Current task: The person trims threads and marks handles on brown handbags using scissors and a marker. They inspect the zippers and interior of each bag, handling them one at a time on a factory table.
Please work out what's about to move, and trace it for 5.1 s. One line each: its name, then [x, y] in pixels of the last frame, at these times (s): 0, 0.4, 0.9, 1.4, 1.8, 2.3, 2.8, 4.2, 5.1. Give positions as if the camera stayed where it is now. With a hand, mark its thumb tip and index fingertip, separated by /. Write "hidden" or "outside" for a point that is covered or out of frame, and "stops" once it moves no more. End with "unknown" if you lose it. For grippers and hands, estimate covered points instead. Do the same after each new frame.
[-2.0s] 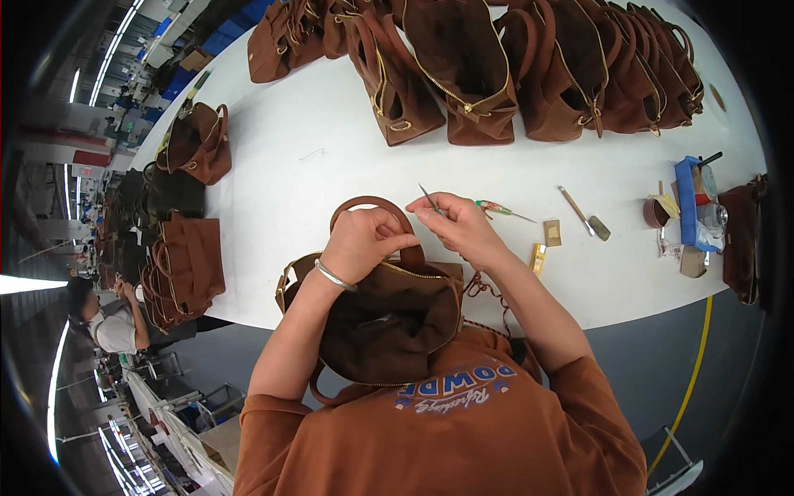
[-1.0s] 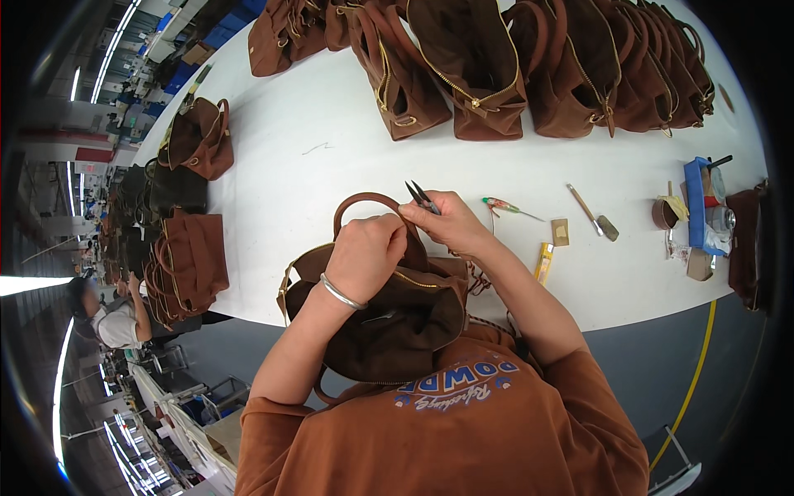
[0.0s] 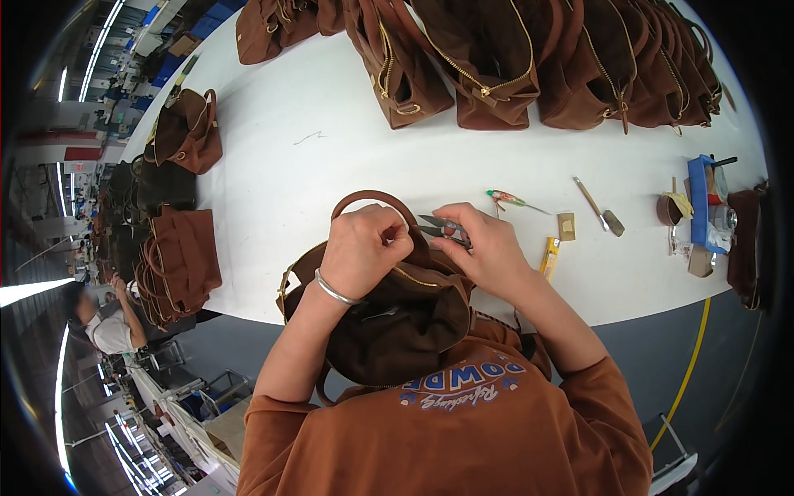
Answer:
small metal thread scissors: [447, 229] [442, 232] [442, 232] [440, 232] [438, 230] [438, 230] [437, 230] [449, 219] [409, 193]
left hand: [399, 231]/[397, 231] [398, 233]/[393, 230] [400, 232]/[396, 229] [401, 232]/[397, 231] [398, 231]/[392, 229] [397, 230]/[393, 226] [399, 230]/[395, 228] [389, 235]/[384, 237] [267, 302]/[264, 293]
right hand: [437, 242]/[443, 217] [440, 242]/[444, 225] [438, 244]/[444, 225] [435, 244]/[440, 224] [436, 242]/[439, 222] [435, 241]/[439, 222] [432, 243]/[437, 222] [424, 227]/[434, 209] [404, 193]/[400, 216]

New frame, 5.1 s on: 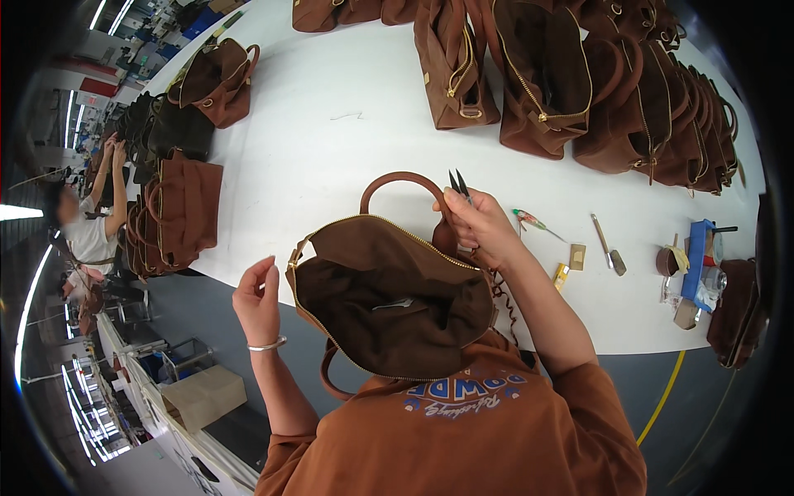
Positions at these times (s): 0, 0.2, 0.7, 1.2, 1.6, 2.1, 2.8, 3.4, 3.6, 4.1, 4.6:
brown handbag with gold zipper: [392, 294] [394, 292] [401, 295] [398, 291] [404, 305] stops
small metal thread scissors: [462, 190] [463, 191] [540, 234] [589, 248] stops
green-capped pen tool with cord: [532, 221] [532, 221] [532, 221] [532, 221] [553, 209] [527, 222] [521, 226] [517, 230] [515, 233] [508, 238] [508, 191]
left hand: [273, 270]/[270, 260] [298, 231]/[297, 219] [414, 258]/[421, 228] [445, 220]/[455, 216] [454, 231]/[464, 217] [460, 232]/[468, 214] [460, 233]/[470, 215] [460, 234]/[470, 216] [460, 235]/[469, 217] [460, 236]/[469, 218] [462, 235]/[471, 225]
right hand: [449, 190]/[437, 212] [453, 193]/[440, 213] [530, 235]/[538, 224] [558, 246]/[561, 227] [551, 223]/[554, 213] [482, 223]/[490, 217] [477, 223]/[484, 218] [473, 224]/[481, 222] [470, 225]/[479, 223] [465, 228]/[469, 228] [470, 210]/[474, 208]

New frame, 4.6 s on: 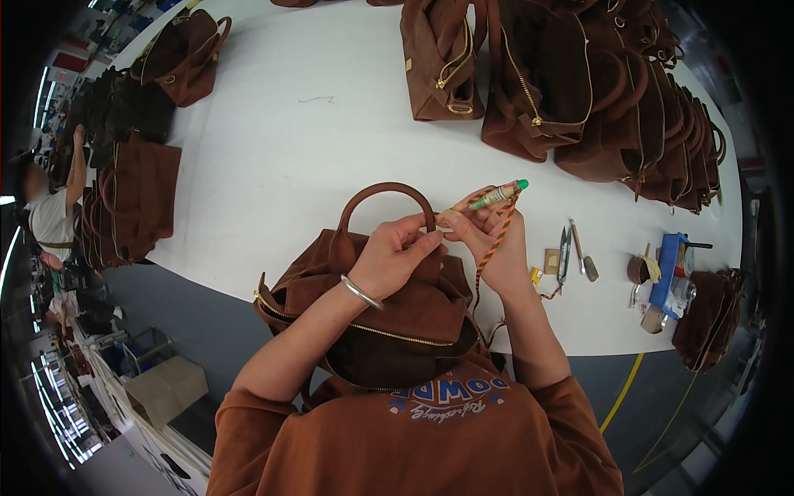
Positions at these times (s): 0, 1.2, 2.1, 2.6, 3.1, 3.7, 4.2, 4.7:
brown handbag with gold zipper: [376, 308] [377, 305] [374, 298] [374, 298] [377, 293] [359, 279] [331, 182] [341, 210]
green-capped pen tool with cord: [494, 197] [456, 197] [530, 220] [506, 234] stops
left hand: [438, 239]/[447, 227] [435, 239]/[440, 226] [215, 273]/[208, 258] [213, 300]/[194, 278] [365, 298]/[392, 257] [317, 240]/[318, 222] [278, 225]/[294, 206] [311, 331]/[317, 280]
right hand: [450, 214]/[454, 212] [440, 213]/[454, 205] [499, 232]/[502, 227] [500, 257]/[510, 241] [471, 268]/[466, 257] [483, 246]/[473, 234] [423, 246]/[428, 214] [428, 227]/[395, 189]

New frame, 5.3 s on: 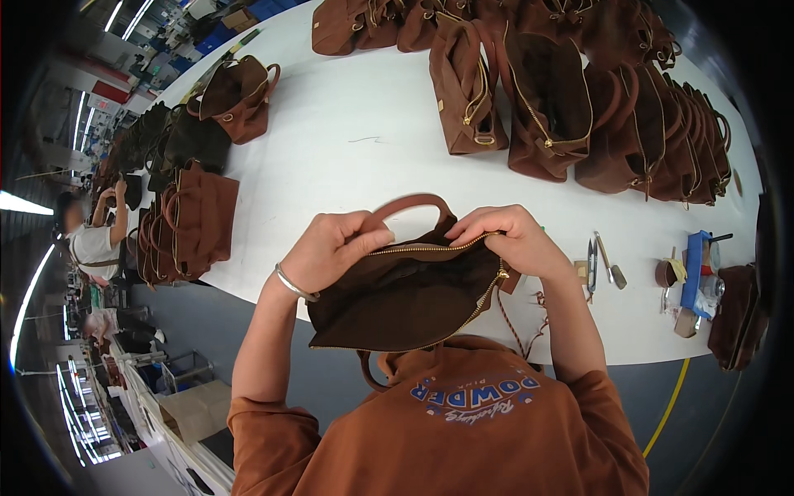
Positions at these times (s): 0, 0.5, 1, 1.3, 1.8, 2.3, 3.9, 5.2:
brown handbag with gold zipper: [403, 288] [400, 303] [405, 303] [410, 311] [427, 321] stops
green-capped pen tool with cord: [538, 243] [538, 243] [538, 243] [538, 243] [538, 243] [551, 231] [523, 234] [530, 235]
left hand: [382, 245]/[385, 237] [362, 194]/[383, 220] [373, 194]/[371, 188] [426, 224]/[428, 206] [463, 239]/[465, 189] [458, 238]/[461, 187] [462, 243]/[465, 188] [466, 247]/[466, 191]
right hand: [488, 243]/[456, 244] [487, 268]/[460, 266] [480, 286]/[458, 280] [468, 298]/[452, 299] [531, 256]/[539, 250] [533, 249]/[535, 251] [483, 234]/[485, 231] [492, 233]/[501, 228]

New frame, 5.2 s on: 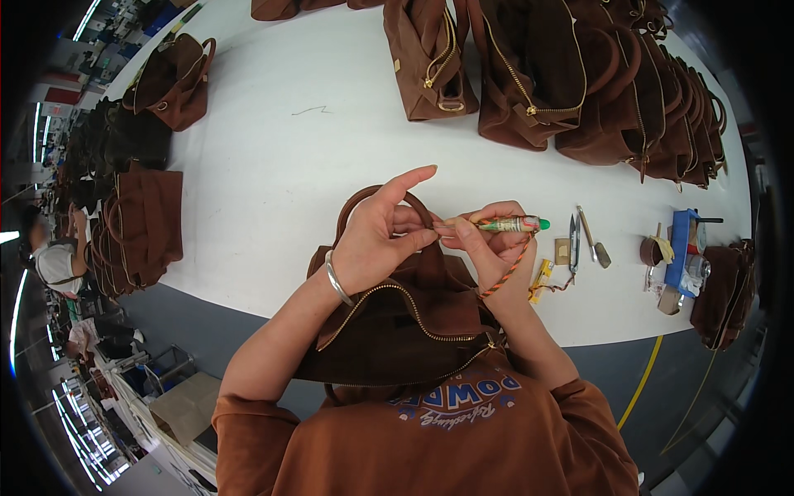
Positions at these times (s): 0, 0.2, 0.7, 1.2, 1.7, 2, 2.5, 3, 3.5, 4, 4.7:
brown handbag with gold zipper: [397, 317] [397, 317] [396, 317] [398, 317] [398, 316] [398, 316] [398, 315] [398, 316] [397, 312] [404, 318] [372, 289]
green-capped pen tool with cord: [510, 224] [507, 224] [504, 228] [495, 235] [469, 217] [445, 198] [452, 171] [462, 175] [445, 183] [518, 201] [508, 197]
left hand: [432, 238]/[430, 169] [431, 238]/[430, 167] [432, 239]/[431, 169] [433, 242]/[433, 174] [427, 242]/[432, 181] [433, 241]/[433, 184] [430, 242]/[426, 182] [430, 243]/[429, 182] [427, 237]/[423, 181] [420, 218]/[417, 172] [269, 253]/[288, 254]
right hand: [464, 223]/[474, 215] [460, 223]/[473, 214] [454, 228]/[461, 222] [448, 233]/[453, 227] [440, 226]/[450, 217] [445, 218]/[440, 187] [436, 207]/[441, 192] [441, 208]/[443, 196] [431, 210]/[442, 190] [512, 233]/[525, 209] [470, 258]/[453, 247]

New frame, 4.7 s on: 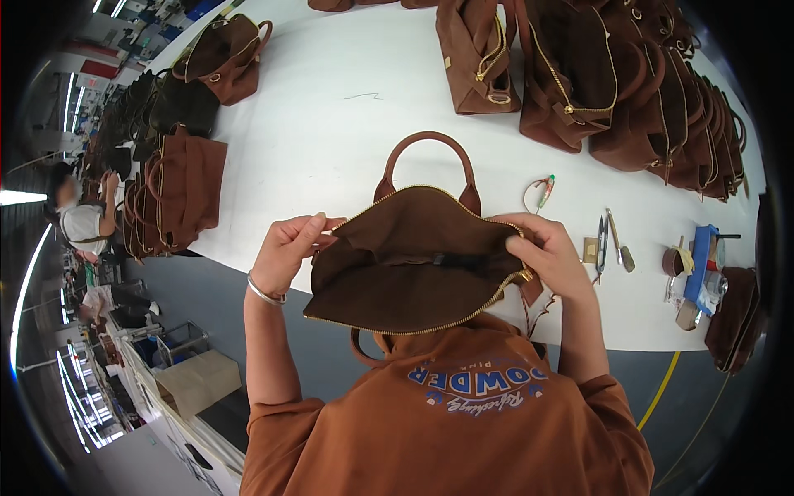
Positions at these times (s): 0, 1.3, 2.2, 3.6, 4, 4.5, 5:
brown handbag with gold zipper: [416, 257] [427, 260] [430, 260] [388, 195] [348, 188] [333, 187] [338, 194]
left hand: [320, 212]/[336, 219] [421, 330]/[432, 307] [268, 225]/[264, 246] [342, 184]/[347, 167] [315, 218]/[314, 199] [286, 214]/[264, 156] [304, 263]/[297, 223]
right hand: [510, 237]/[494, 227] [478, 179]/[477, 198] [480, 186]/[478, 205] [539, 179]/[526, 171] [406, 223]/[434, 184] [430, 188]/[429, 169] [441, 128]/[433, 111]

